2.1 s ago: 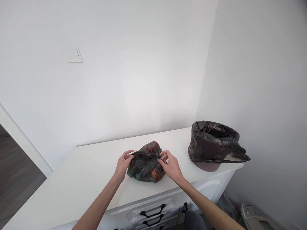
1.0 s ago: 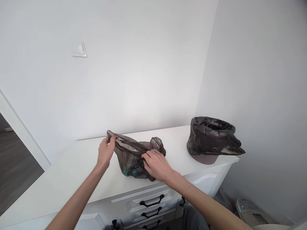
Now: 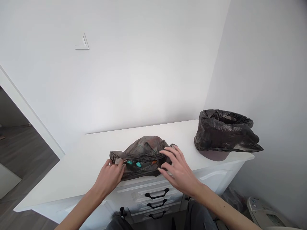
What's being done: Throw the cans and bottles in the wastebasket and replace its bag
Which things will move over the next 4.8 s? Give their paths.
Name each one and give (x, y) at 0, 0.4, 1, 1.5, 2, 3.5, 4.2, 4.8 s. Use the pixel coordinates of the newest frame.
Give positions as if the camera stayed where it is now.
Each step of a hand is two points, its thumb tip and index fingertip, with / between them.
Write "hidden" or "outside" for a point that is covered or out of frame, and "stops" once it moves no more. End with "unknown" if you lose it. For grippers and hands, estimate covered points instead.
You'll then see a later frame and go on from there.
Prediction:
translucent black plastic bag: (143, 157) (146, 157) (137, 159) stops
clear bottle with teal cap: (130, 161) (132, 161) (107, 146) (77, 147) (81, 148) stops
clear bottle with teal cap: (139, 163) (139, 163) (139, 163) (139, 163) hidden (110, 167) (64, 160) (66, 158)
left hand: (125, 166)/(125, 165) (134, 162)/(129, 161) (96, 146)/(90, 142) (72, 135)/(69, 139) (88, 145)/(80, 146) (95, 160)/(93, 157) (64, 147)/(46, 159) (127, 167)/(133, 167)
right hand: (162, 170)/(162, 171) (182, 143)/(181, 143) (180, 149)/(180, 148) stops

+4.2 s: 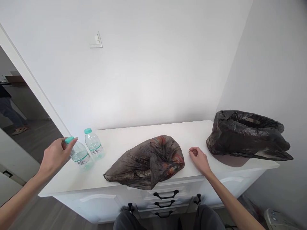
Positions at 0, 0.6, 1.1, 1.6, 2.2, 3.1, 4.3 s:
translucent black plastic bag: (147, 163) (147, 163) (154, 161) (159, 159) (149, 158) (150, 160) hidden
orange soda can: (174, 167) (174, 167) (174, 167) (178, 160) (141, 167) (132, 164) (109, 143)
left hand: (80, 140)/(64, 151) (139, 165)/(144, 165) unknown
right hand: (190, 152)/(190, 151) (191, 151)/(190, 150) (192, 149)/(191, 149) (188, 147)/(187, 144) (183, 152)/(185, 145) (178, 156)/(182, 145) unknown

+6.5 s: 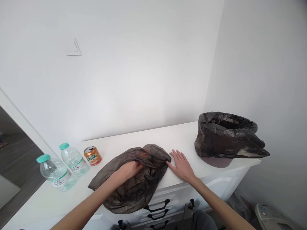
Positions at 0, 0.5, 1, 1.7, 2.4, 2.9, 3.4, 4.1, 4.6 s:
translucent black plastic bag: (134, 179) (135, 179) (136, 180) (135, 184) (135, 194) (138, 196) (140, 188) (153, 179) (152, 179)

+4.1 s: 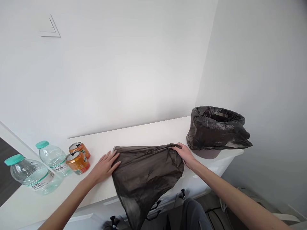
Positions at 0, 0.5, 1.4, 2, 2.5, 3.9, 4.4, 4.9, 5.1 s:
translucent black plastic bag: (145, 176) (143, 176) (137, 171) (137, 165) (132, 176) (129, 170) (125, 170) (148, 143) (166, 132)
left hand: (121, 163)/(123, 154) (132, 187)/(138, 169) (112, 165)/(113, 170) (143, 168)/(145, 156) (141, 182)/(149, 177) (132, 175)/(138, 163) (116, 172)/(121, 161) (110, 168)/(113, 161) (112, 169)/(114, 162)
right hand: (172, 147)/(175, 149) (168, 166)/(163, 154) (173, 166)/(169, 169) (167, 161)/(167, 159) (138, 161)/(135, 163) (132, 170)/(129, 160) (134, 177)/(133, 164) (150, 154)/(150, 148) (169, 142)/(168, 136)

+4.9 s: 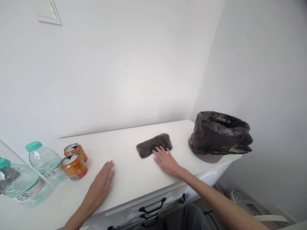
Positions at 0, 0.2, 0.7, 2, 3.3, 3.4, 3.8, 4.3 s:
translucent black plastic bag: (154, 145) (170, 135) (177, 132) (180, 134) stops
left hand: (113, 172)/(114, 164) (114, 173)/(116, 165) (115, 174)/(116, 165) (113, 187)/(116, 176) stops
right hand: (155, 157)/(153, 150) (172, 144)/(171, 139) (172, 135)/(175, 132) unknown

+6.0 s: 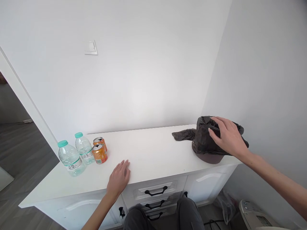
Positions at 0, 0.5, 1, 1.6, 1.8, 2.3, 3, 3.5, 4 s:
clear bottle with teal cap: (71, 158) (71, 158) (71, 158) (71, 158) (71, 158) (71, 158) (71, 158) (104, 136) (147, 106)
small wastebasket with black liner: (216, 139) (216, 139) (193, 141) (155, 139) stops
left hand: (127, 170)/(130, 163) (127, 170)/(130, 164) (127, 170)/(130, 165) (129, 169)/(132, 164) (129, 169)/(132, 164) (130, 169)/(133, 164) (67, 141)/(61, 138) unknown
right hand: (210, 130)/(211, 118) (207, 129)/(211, 129) (191, 134)/(192, 133) (166, 144)/(171, 122) (173, 150)/(177, 132) (177, 152)/(174, 152) stops

